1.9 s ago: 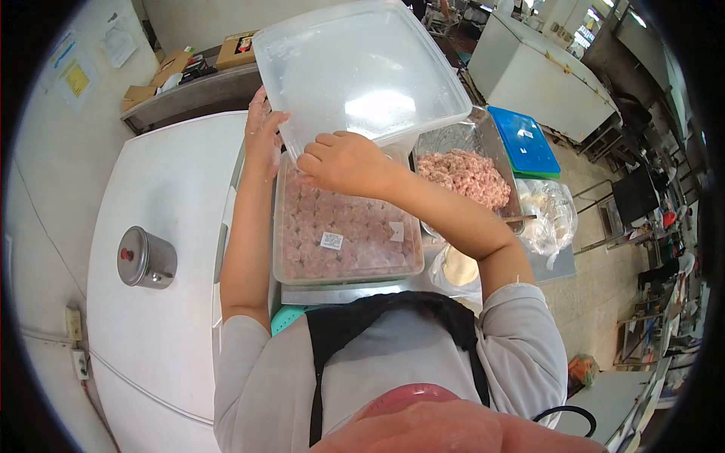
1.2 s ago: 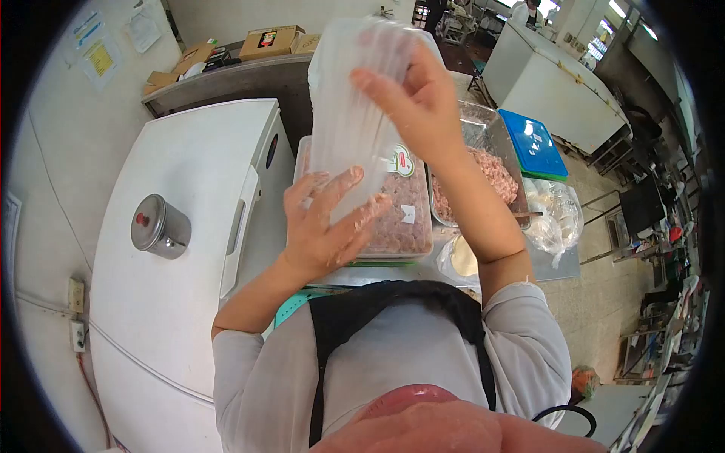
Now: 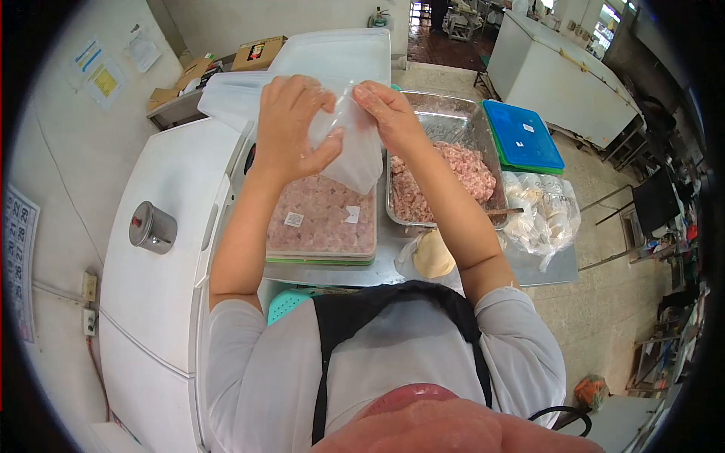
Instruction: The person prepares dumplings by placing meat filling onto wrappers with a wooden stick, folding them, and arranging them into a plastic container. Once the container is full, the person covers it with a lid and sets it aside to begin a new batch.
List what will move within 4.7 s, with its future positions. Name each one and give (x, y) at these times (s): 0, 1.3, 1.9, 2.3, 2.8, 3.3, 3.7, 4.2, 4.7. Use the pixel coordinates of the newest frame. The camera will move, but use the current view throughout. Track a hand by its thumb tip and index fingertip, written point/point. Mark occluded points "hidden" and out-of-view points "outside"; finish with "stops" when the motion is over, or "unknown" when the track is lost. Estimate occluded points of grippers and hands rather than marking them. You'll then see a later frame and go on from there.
clear plastic lid: (334, 136) (305, 188) (305, 188) (305, 188) (305, 188) (299, 189) (242, 152) (303, 37) (316, 51)
clear plastic container: (312, 68) (308, 56) (326, 53) outside (534, 69) (504, 60) (506, 60) (435, 109) (307, 194)
left hand: (338, 130)/(328, 105) (311, 124)/(297, 91) (339, 92)/(324, 67) (344, 110)/(356, 85) (383, 70)/(387, 58) (343, 231)/(353, 197) (211, 181)/(213, 168) (338, 49)/(346, 37) (288, 124)/(293, 106)
right hand: (357, 85)/(350, 102) (318, 70)/(325, 63) (332, 39)/(341, 32) outside (622, 92)/(616, 81) (584, 62)/(571, 54) (586, 61)/(572, 58) (475, 132)/(485, 123) (321, 280)/(327, 264)

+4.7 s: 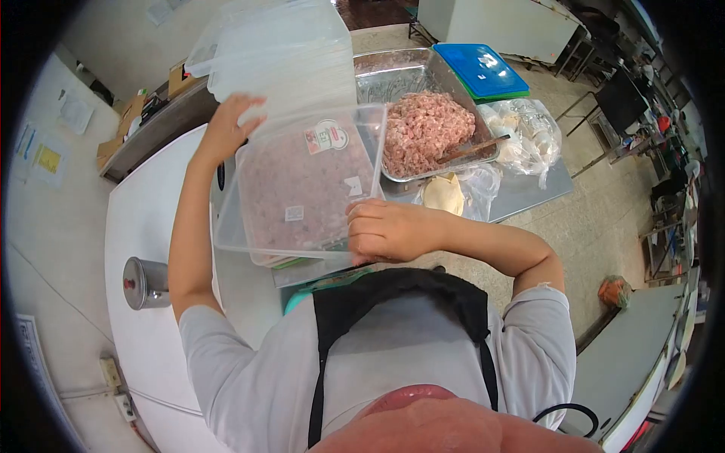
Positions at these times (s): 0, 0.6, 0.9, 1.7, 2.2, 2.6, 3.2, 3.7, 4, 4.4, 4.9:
clear plastic lid: (255, 32) (255, 32) (255, 32) (255, 32) (255, 32) (255, 32) (255, 32) (255, 32) (255, 32) (274, 33) (309, 17)
clear plastic container: (304, 181) (305, 185) (305, 187) (303, 192) (298, 187) (348, 158) stops
stack of clear plastic containers: (283, 68) (283, 68) (283, 68) (283, 68) (283, 68) (283, 68) (283, 68) (283, 68) (283, 68) (283, 68) (305, 67)
left hand: (259, 115)/(258, 95) (233, 173)/(226, 152) (235, 171)/(227, 150) (235, 169)/(228, 149) (241, 156)/(226, 143) (453, 167)/(451, 156) (464, 203)/(455, 183) (461, 186)/(453, 175) (340, 61)/(343, 49) (289, 41)/(295, 33) (344, 22)/(348, 5)
right hand: (361, 262)/(362, 242) (369, 216)/(371, 200) (359, 169)/(356, 138) (369, 192)/(361, 161) (401, 164)/(388, 140) (477, 141)/(467, 135) (473, 146)/(468, 142) stops

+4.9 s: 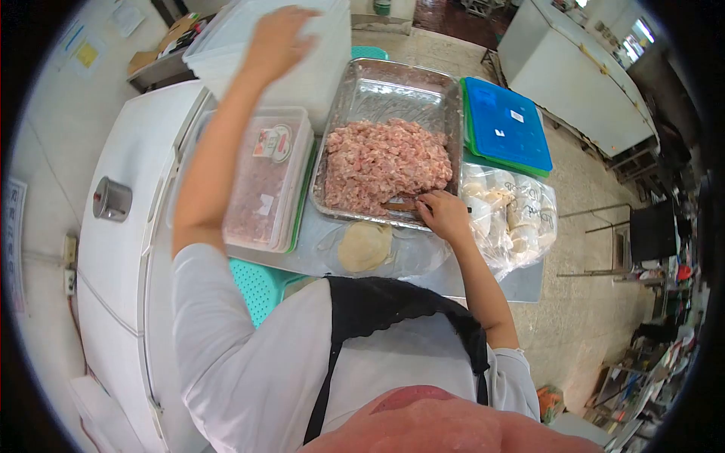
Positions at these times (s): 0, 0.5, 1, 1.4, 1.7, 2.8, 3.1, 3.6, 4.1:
clear plastic lid: (255, 23) (222, 46) stops
stack of clear plastic containers: (278, 62) (253, 54) (241, 51) (239, 67) stops
left hand: (304, 28)/(314, 9) (282, 25)/(284, 15) (268, 32)/(271, 13) (354, 179)/(360, 141) (361, 250)/(363, 228) (366, 245)/(366, 239) (355, 248)/(356, 237) (312, 206)/(316, 193) (298, 201)/(304, 190)

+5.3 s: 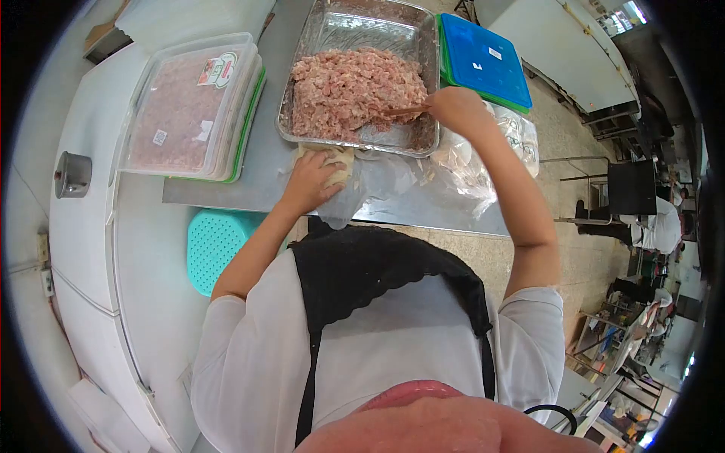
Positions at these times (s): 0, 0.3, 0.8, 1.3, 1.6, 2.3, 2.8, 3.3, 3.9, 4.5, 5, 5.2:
wooden stick: (406, 111) (382, 132) (383, 142) (385, 137) (376, 138) (376, 139) (366, 134) (374, 128) (364, 136) (389, 117) (398, 108) (384, 97)
round dumpling wrapper: hidden hidden hidden hidden hidden hidden (345, 170) (335, 171) (275, 119) (322, 93) (344, 85) (336, 76)
left hand: (337, 182)/(341, 161) (325, 182)/(326, 165) (290, 104)/(282, 91) (291, 114)/(278, 106) (287, 99)/(278, 90) (287, 110)/(276, 97) (339, 175)/(336, 164) (330, 149)/(332, 148) (262, 112)/(262, 105) (313, 82)/(317, 74) (317, 61)/(347, 57) (297, 61)/(331, 56)
right hand: (431, 110)/(430, 108) (406, 130)/(412, 132) (391, 151)/(403, 138) (401, 151)/(403, 133) (389, 152)/(396, 137) (388, 151)/(399, 138) (395, 135)/(399, 138) (399, 126)/(404, 131) (375, 135)/(385, 138) (409, 126)/(409, 141) (422, 122)/(425, 116) (415, 109)/(416, 107)

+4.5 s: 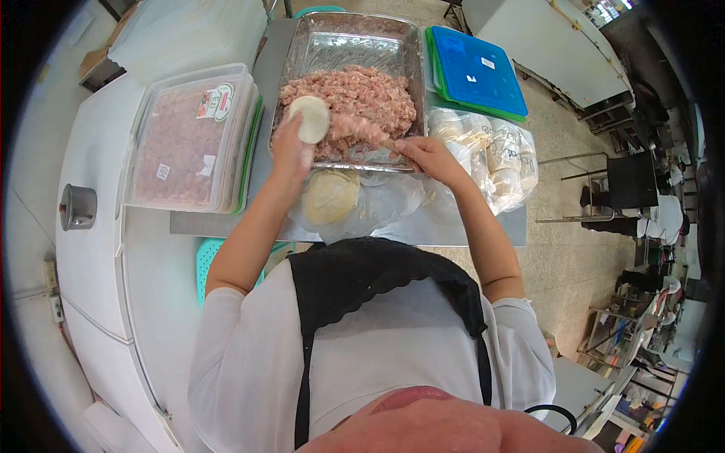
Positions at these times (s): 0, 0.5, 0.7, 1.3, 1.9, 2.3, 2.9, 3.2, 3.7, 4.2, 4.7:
wooden stick: (376, 138) (384, 129) (369, 119) (371, 161) (366, 118) (400, 123) (370, 121) (400, 107) (369, 117) (367, 127) (372, 127)
round dumpling wrapper: (308, 119) (329, 109) (320, 100) (287, 113) (318, 105) (345, 101) (338, 118) (341, 121) (327, 115) (206, 100) (231, 77)
left hand: (298, 108)/(303, 100) (301, 87)/(330, 80) (282, 88)/(314, 80) (260, 98)/(286, 91) (284, 77)/(317, 74) (358, 106)/(348, 70) (361, 126)/(349, 113) (360, 133)/(351, 105) (347, 136)/(341, 103) (219, 109)/(216, 85) (237, 78)/(230, 51)
right hand: (396, 146)/(398, 160) (407, 141)/(411, 135) (400, 129)/(402, 125) (393, 152)/(410, 161) (394, 135)/(396, 125) (427, 118)/(423, 122) (412, 127)/(405, 115) (434, 124)/(428, 121) (417, 135)/(415, 119) (377, 137)/(371, 140) (385, 133)/(379, 138)

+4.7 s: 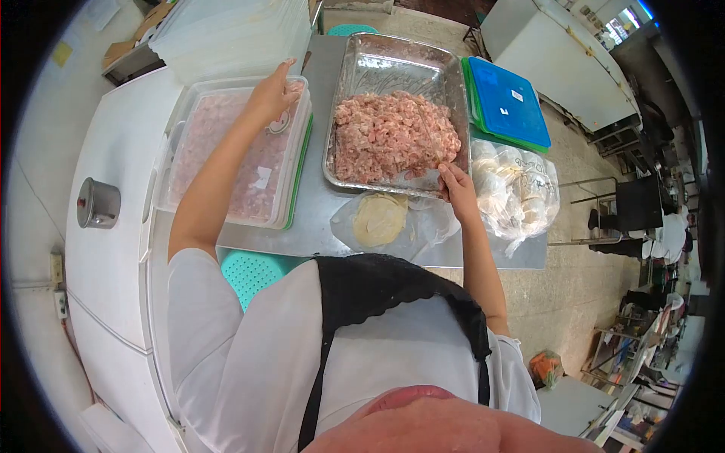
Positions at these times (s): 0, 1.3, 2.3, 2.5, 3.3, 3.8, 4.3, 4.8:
wooden stick: (428, 156) hidden (427, 175) (396, 166) (381, 180) (415, 154) (409, 149) (446, 159)
round dumpling wrapper: hidden (391, 223) (370, 222) (370, 223) (348, 210) (378, 139) (382, 136) (414, 144)
left hand: (299, 91)/(292, 62) (386, 212)/(388, 207) (360, 201)/(374, 195) (363, 205)/(376, 200) (337, 191)/(349, 180) (347, 111)/(376, 107) (352, 100)/(381, 104) (424, 151)/(429, 114)
right hand: (441, 163)/(434, 167) (389, 179)/(391, 176) (430, 169)/(445, 169) (409, 168)/(416, 166) (398, 177)/(403, 180) (433, 165)/(430, 156) (442, 171)/(441, 160) (468, 173)/(457, 168)

